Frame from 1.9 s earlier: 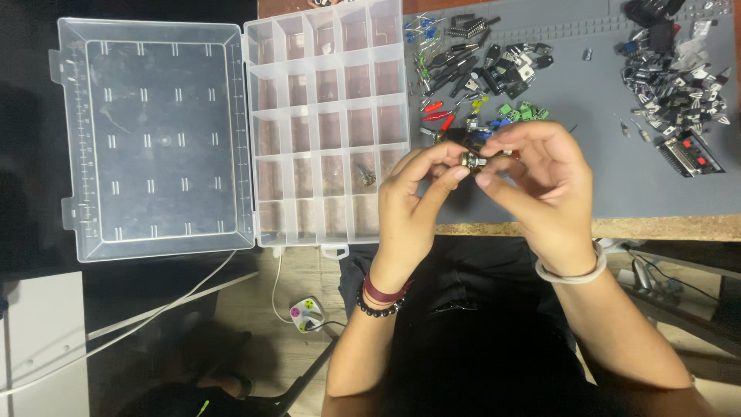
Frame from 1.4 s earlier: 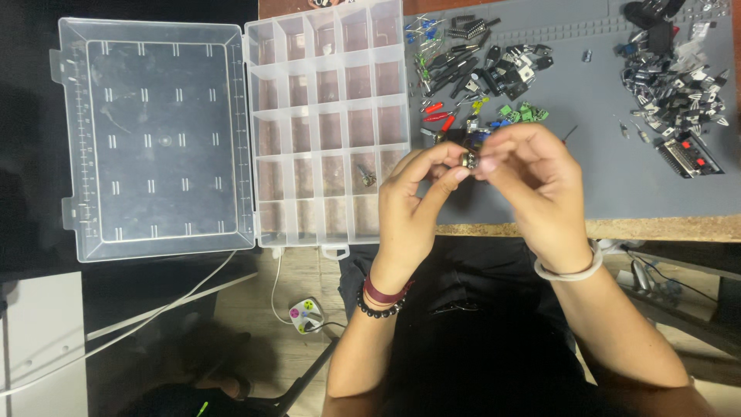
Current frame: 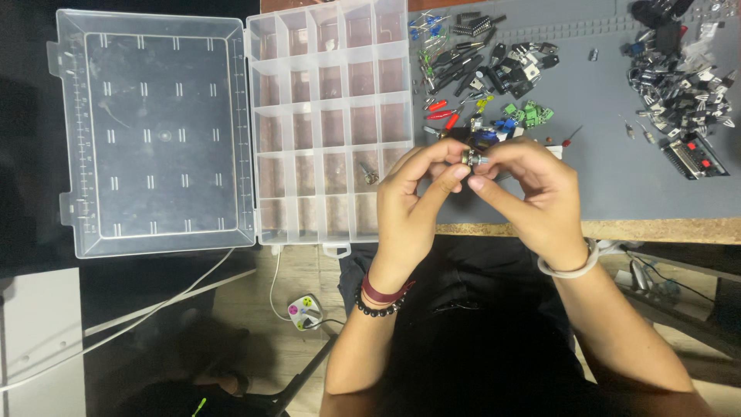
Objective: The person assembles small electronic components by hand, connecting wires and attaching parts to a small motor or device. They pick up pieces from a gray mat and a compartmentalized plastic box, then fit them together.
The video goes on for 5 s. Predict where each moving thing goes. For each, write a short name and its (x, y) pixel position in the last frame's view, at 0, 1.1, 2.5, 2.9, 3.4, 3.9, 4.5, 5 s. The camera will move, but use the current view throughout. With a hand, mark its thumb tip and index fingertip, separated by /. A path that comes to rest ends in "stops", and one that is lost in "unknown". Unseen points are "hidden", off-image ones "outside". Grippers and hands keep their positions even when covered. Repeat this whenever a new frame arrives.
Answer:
right hand: (472, 181)/(479, 161) (484, 165)/(481, 166) (474, 178)/(482, 155) (475, 176)/(471, 166) (487, 168)/(487, 142) (483, 176)/(484, 160) (483, 168)/(483, 142) (476, 174)/(479, 160)

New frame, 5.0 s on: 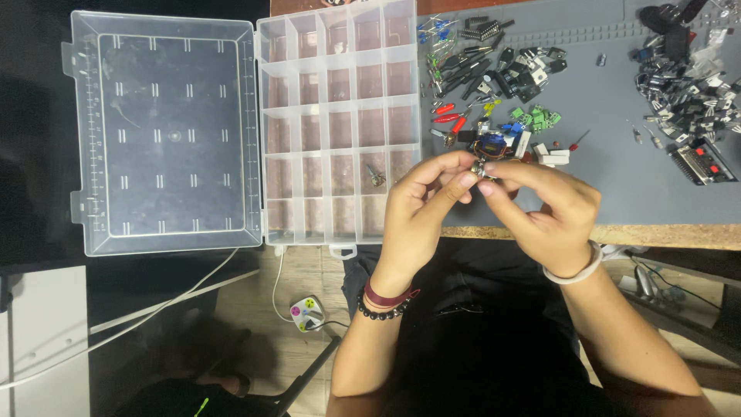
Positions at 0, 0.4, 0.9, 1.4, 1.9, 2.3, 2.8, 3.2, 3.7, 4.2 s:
small metal potentiometer: (480, 169) (480, 167) (485, 166) (484, 167) (484, 167) (487, 168) (488, 172) (476, 179) (472, 175) (363, 163)
left hand: (471, 178)/(471, 159) (470, 173)/(472, 154) (477, 172)/(479, 153) (478, 173)/(480, 154) (478, 175)/(480, 155) (478, 176)/(480, 154) (481, 177)/(486, 154) (474, 188)/(476, 162) (472, 184)/(468, 159) (373, 171)/(360, 159)

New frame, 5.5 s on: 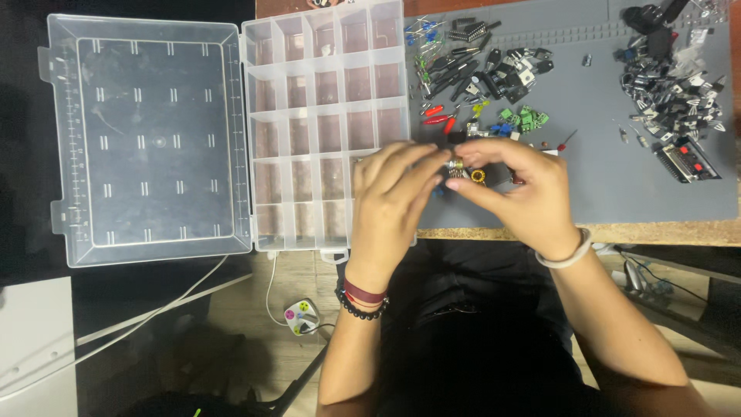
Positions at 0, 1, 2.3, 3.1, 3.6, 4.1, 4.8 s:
dual-gang metal potentiometer: (455, 167) (461, 174) (474, 177) stops
left hand: (437, 177)/(448, 154) (456, 178)/(452, 164) (470, 182)/(465, 173) (468, 179)/(462, 171) stops
right hand: (450, 184)/(456, 152) (469, 184)/(459, 164) (484, 186)/(479, 151) (489, 178)/(482, 148) (473, 194)/(477, 157) (474, 192)/(474, 158) (478, 181)/(471, 161)

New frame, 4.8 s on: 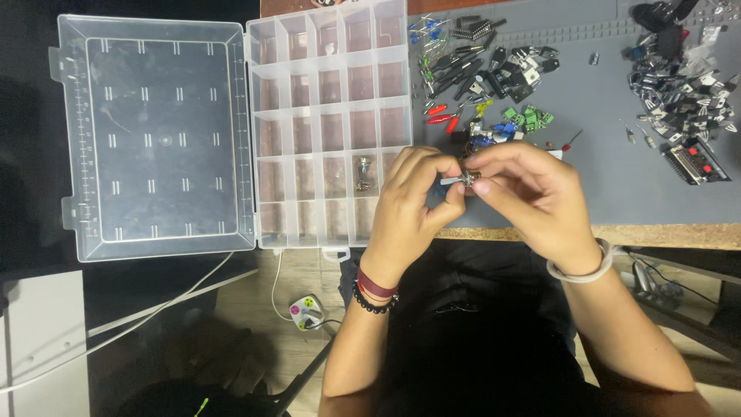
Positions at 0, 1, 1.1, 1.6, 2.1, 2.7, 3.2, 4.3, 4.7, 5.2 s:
right hand: (478, 182)/(471, 162) (474, 185)/(470, 156) (473, 189)/(475, 148) (482, 178)/(473, 155) (483, 175)/(469, 161) (474, 187)/(476, 153) (482, 183)/(477, 154) (484, 183)/(483, 158) (477, 190)/(480, 181) (480, 187)/(481, 167)

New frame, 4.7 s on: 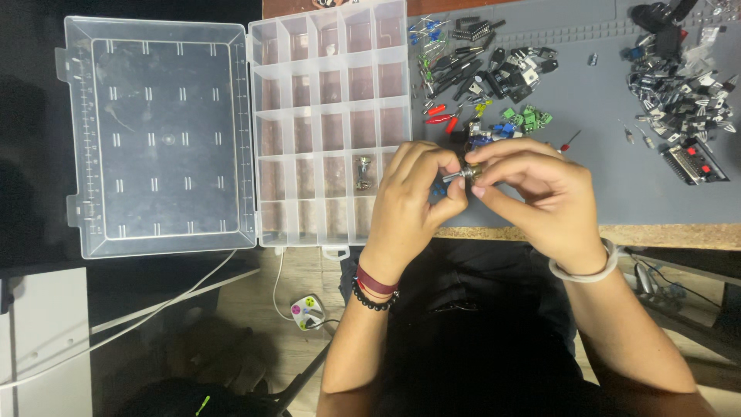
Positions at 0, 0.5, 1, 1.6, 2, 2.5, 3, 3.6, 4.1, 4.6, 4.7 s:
left hand: (463, 173)/(454, 171) (466, 174)/(457, 172) (467, 173)/(458, 171) (468, 173)/(459, 169) (470, 179)/(468, 162) (457, 180)/(467, 153) (476, 188)/(473, 172) (460, 182)/(451, 154) (453, 180)/(443, 159) (455, 187)/(445, 171) (455, 182)/(445, 169)
right hand: (474, 189)/(477, 180) (477, 186)/(478, 166) (474, 189)/(485, 153) (475, 188)/(490, 192) (483, 184)/(499, 200) (477, 194)/(497, 184) (484, 187)/(490, 169) (473, 192)/(469, 166) (458, 205)/(470, 146) (464, 202)/(478, 143) (462, 194)/(478, 158)

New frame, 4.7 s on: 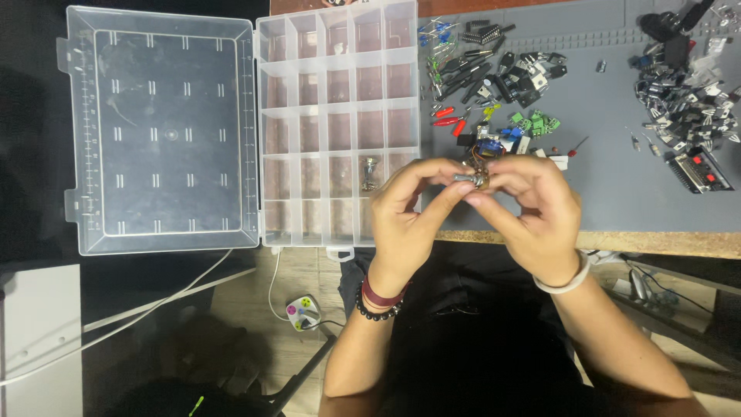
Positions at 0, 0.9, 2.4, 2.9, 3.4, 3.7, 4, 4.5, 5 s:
dual-gang metal potentiometer: (477, 180) (496, 196) (490, 186) (492, 197) (484, 202) (483, 202) (476, 202) (479, 224) (479, 230)
left hand: (470, 184)/(461, 170) (484, 191)/(479, 165) (491, 191)/(490, 173) (494, 201)/(489, 185) (484, 202)/(489, 188) (493, 213)/(497, 198) (475, 201)/(482, 189) (492, 238)/(497, 226) (484, 235)/(494, 223)
right hand: (474, 196)/(492, 160) (517, 192)/(479, 193) (492, 208)/(496, 172) (517, 184)/(475, 178) (497, 210)/(464, 195) (504, 202)/(463, 199) (478, 217)/(471, 188) (509, 206)/(466, 203) (505, 223)/(459, 227)

